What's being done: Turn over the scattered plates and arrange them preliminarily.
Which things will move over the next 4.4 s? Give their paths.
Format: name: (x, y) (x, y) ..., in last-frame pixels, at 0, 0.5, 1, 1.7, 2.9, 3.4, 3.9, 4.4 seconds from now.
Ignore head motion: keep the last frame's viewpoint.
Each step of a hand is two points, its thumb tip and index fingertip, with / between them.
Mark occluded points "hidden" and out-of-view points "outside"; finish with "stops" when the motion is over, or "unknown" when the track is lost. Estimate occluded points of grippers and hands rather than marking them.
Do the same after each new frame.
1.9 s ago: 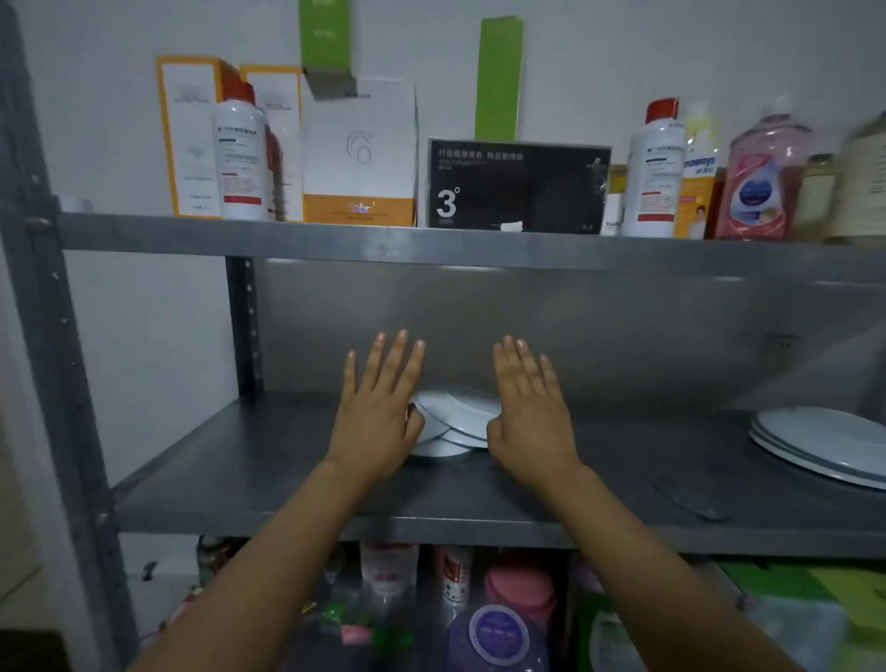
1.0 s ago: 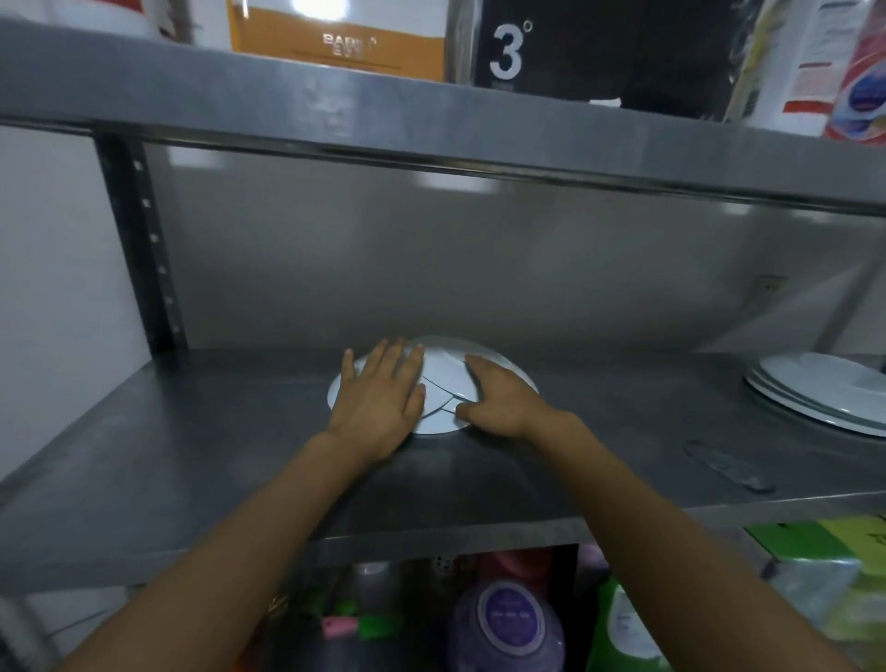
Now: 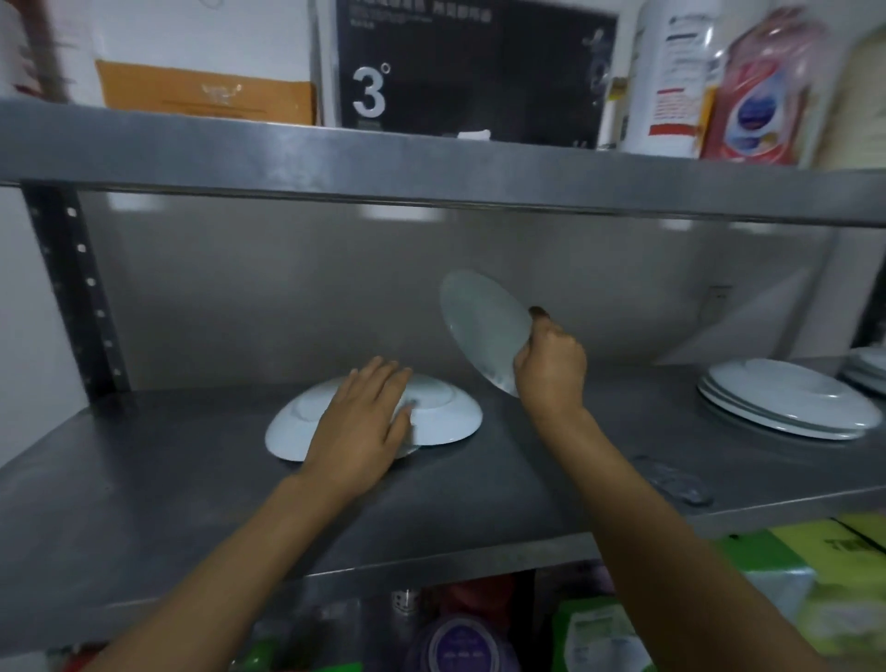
large white plate: (489, 330) (590, 360) (598, 417) (560, 471) (578, 472) stops
small white plate: (332, 418) (332, 418) (332, 418) (332, 418) (329, 416) (312, 420) (254, 365) (401, 361)
left hand: (407, 403)/(406, 373) (571, 415)/(569, 395) (591, 450)/(586, 452) (548, 514)/(549, 495) (342, 469)/(343, 423) (257, 465)/(271, 443) (211, 399)/(211, 390) (378, 398)/(377, 376)
right hand: (540, 350)/(532, 324) (654, 397)/(662, 393) (692, 420)/(708, 431) (562, 427)/(594, 377) (395, 473)/(399, 409) (364, 486)/(368, 423) (333, 453)/(356, 394) (478, 403)/(465, 413)

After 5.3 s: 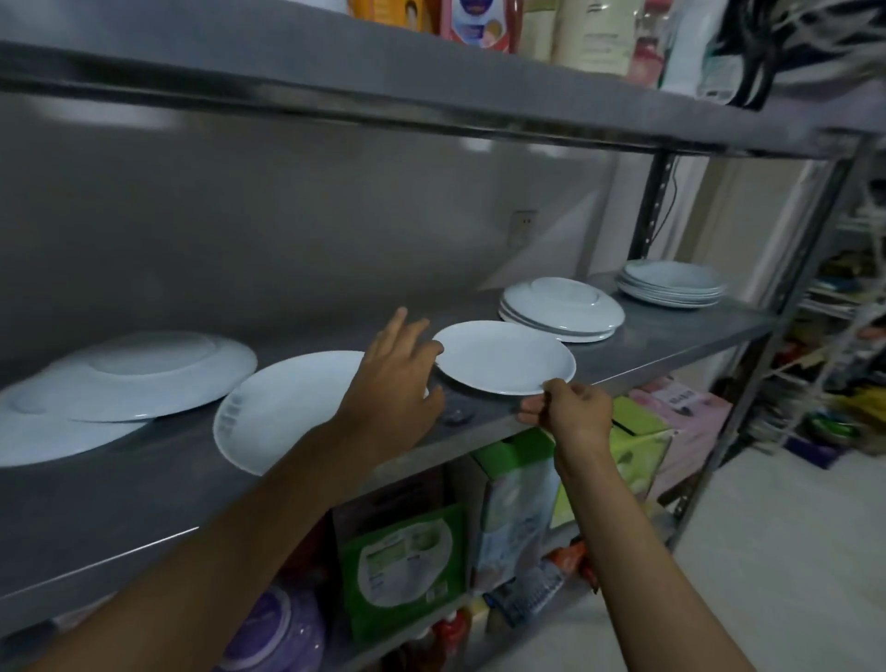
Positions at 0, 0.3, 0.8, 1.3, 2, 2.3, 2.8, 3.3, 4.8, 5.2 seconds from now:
small white plate: (503, 356) (499, 361) (478, 363) stops
large white plate: (145, 374) (145, 374) (145, 374) (132, 375) (95, 336) (89, 274) (214, 291) (357, 400) (334, 413) (334, 413)
small white plate: (48, 431) (48, 431) (48, 431) (48, 431) (48, 431) (48, 431) (48, 431) (48, 431) (53, 421) outside
left hand: (433, 382)/(437, 341) (446, 379)/(453, 349) (298, 353)/(314, 353) (191, 418)/(175, 353) (44, 386)/(84, 339) outside (157, 318)/(174, 294) (296, 356)/(273, 306) (103, 453)/(88, 430) (9, 595)/outside
right hand: (548, 390)/(538, 394) (540, 395)/(533, 400) (485, 346)/(496, 346) (247, 355)/(251, 349) (230, 361)/(216, 360) (227, 306)/(231, 334) (333, 319)/(319, 314) (450, 416)/(436, 431) (111, 377)/(129, 391) (46, 429)/(60, 444)

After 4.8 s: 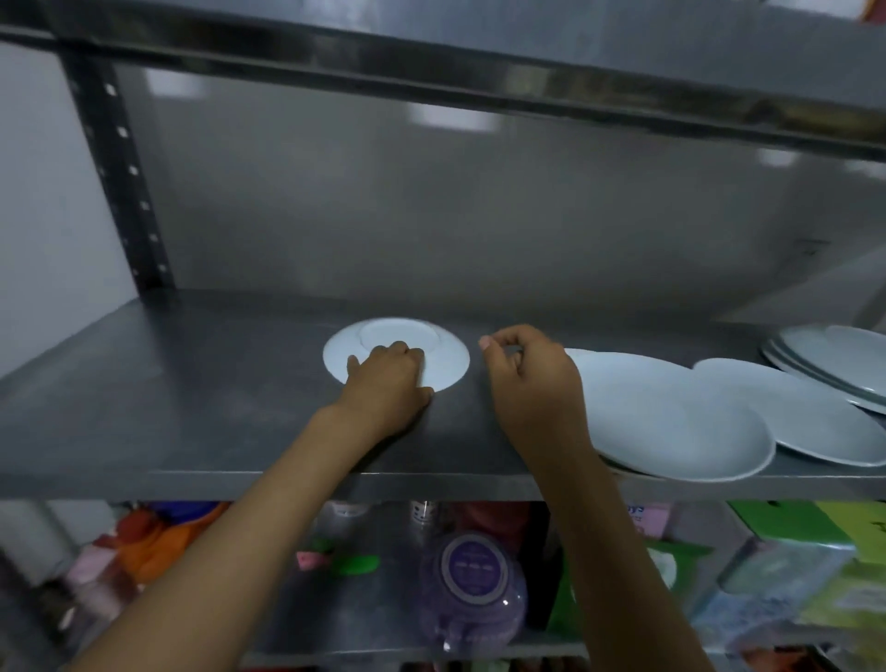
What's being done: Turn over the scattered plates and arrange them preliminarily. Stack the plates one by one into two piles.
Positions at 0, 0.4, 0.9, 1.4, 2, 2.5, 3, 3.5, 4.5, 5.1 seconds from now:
small white plate: (396, 353) (355, 404) (316, 436) (403, 291) (705, 311) (862, 406) (841, 418) (864, 416) stops
left hand: (430, 388)/(417, 367) (411, 474)/(377, 412) (240, 490)/(286, 422) (337, 304)/(325, 279) (613, 299)/(578, 258) (873, 383)/(846, 339) (812, 395)/(790, 355) outside outside outside
right hand: (491, 334)/(492, 347) (433, 361)/(432, 374) (430, 378)/(415, 377) (473, 338)/(466, 334) (771, 366)/(759, 357) outside outside/(879, 452) outside outside outside

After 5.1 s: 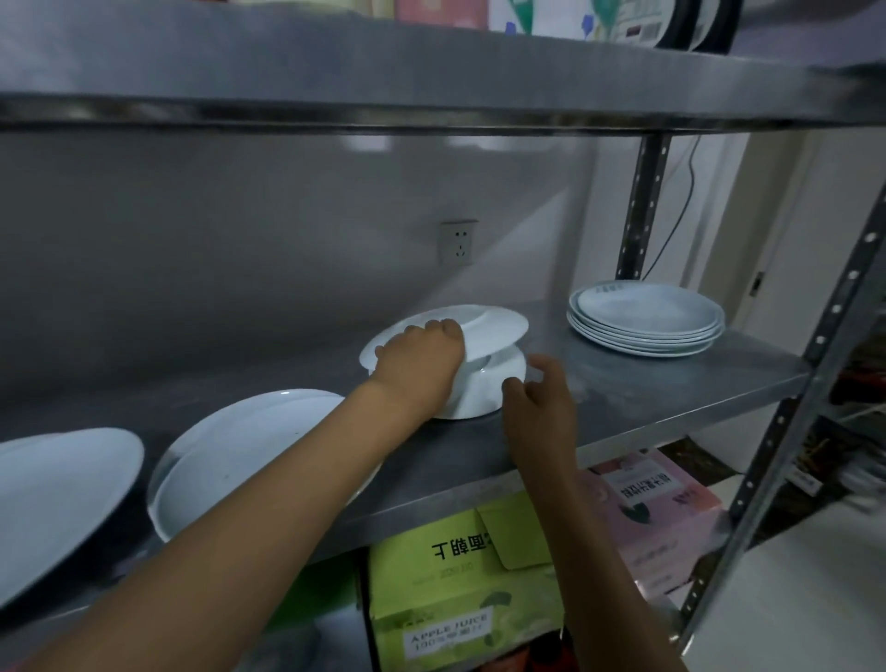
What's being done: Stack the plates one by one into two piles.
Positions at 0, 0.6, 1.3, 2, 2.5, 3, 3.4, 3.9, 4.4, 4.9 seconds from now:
large white plate: (446, 334) (351, 258) (21, 407) (13, 483) (19, 487) outside stops
small white plate: (475, 384) (475, 384) (475, 384) (475, 384) (475, 384) (475, 384) (456, 366) (453, 360) (457, 317) (328, 271)
left hand: (424, 356)/(440, 322) (248, 265)/(259, 261) outside outside outside (160, 378)/(176, 359) (424, 377)/(431, 345) (483, 418)/(468, 388) (436, 330)/(458, 309) (267, 268)/(277, 238)
right hand: (514, 386)/(521, 358) (378, 365)/(384, 337) (27, 427)/(65, 398) outside/(29, 403) (47, 431)/(80, 408) (261, 381)/(267, 350) (497, 389)/(496, 364) (533, 402)/(538, 381) (534, 400)/(537, 382) (461, 354)/(463, 324)

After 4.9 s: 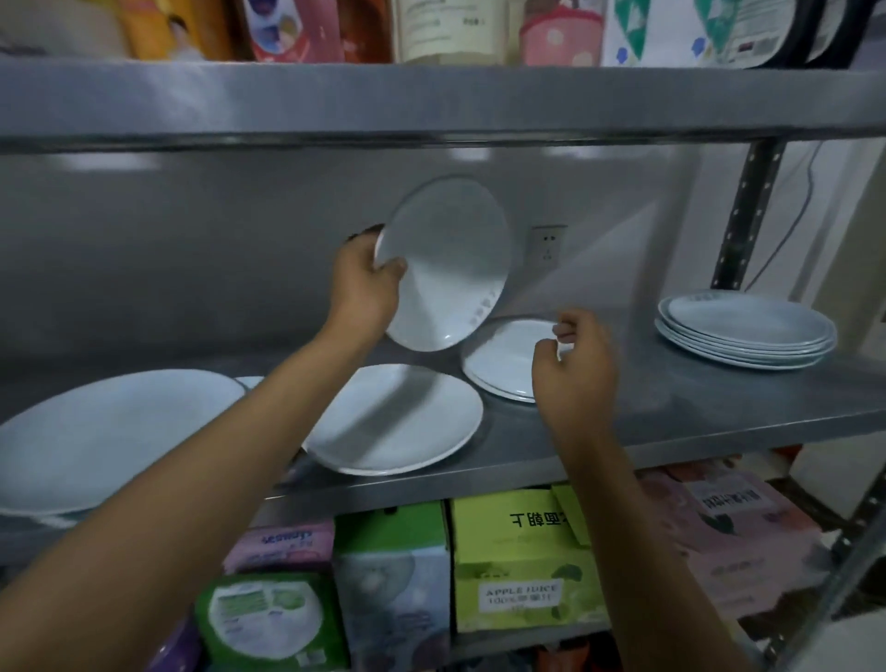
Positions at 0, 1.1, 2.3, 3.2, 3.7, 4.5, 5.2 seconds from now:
small white plate: (443, 263) (387, 396) stops
large white plate: (519, 356) (519, 356) (530, 355) (534, 253) (350, 273) (241, 395) (230, 409)
left hand: (400, 258)/(409, 234) (341, 370)/(335, 373) (553, 403)/(548, 374) (460, 275)/(484, 253) (244, 305)/(256, 302) (83, 440)/(36, 418) (69, 470)/(49, 447)
right hand: (553, 341)/(556, 316) (509, 352)/(542, 312) (621, 399)/(630, 376) (608, 347)/(601, 332) (411, 314)/(403, 293) (256, 343)/(240, 343) (277, 352)/(261, 348)

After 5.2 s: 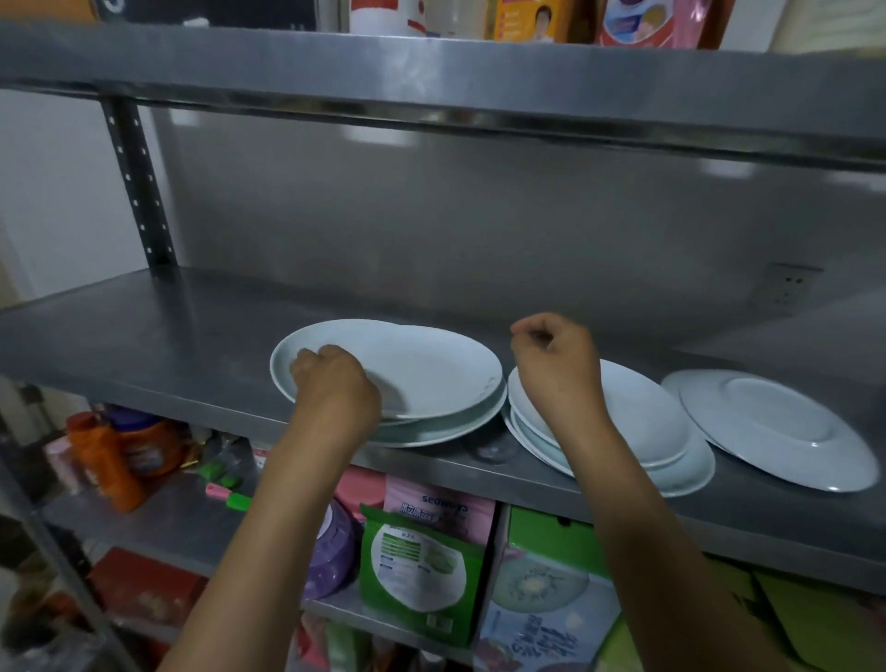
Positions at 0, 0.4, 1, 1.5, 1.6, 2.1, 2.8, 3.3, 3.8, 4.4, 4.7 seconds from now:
large white plate: (408, 370) (376, 359) stops
small white plate: (775, 427) (775, 427) (790, 421) (762, 425) (761, 428) (754, 387) (700, 357) (617, 411) (609, 411) stops
small white plate: hidden hidden hidden hidden hidden (880, 443) (880, 443) (880, 443) (880, 443) (775, 416) (784, 419)
left hand: (342, 388)/(325, 363) (446, 358)/(439, 318) (884, 461)/(869, 429) (844, 504)/(789, 444) (807, 504)/(780, 464) (764, 450)/(766, 395) (644, 339)/(639, 315) (542, 346)/(520, 322) (716, 373)/(719, 362) (841, 476)/(797, 422) (819, 448)/(832, 404)
right hand: (522, 335)/(508, 328) (608, 339)/(593, 331) outside outside outside outside (810, 387)/(816, 382) (716, 422)/(718, 433) (780, 418)/(765, 436) outside outside

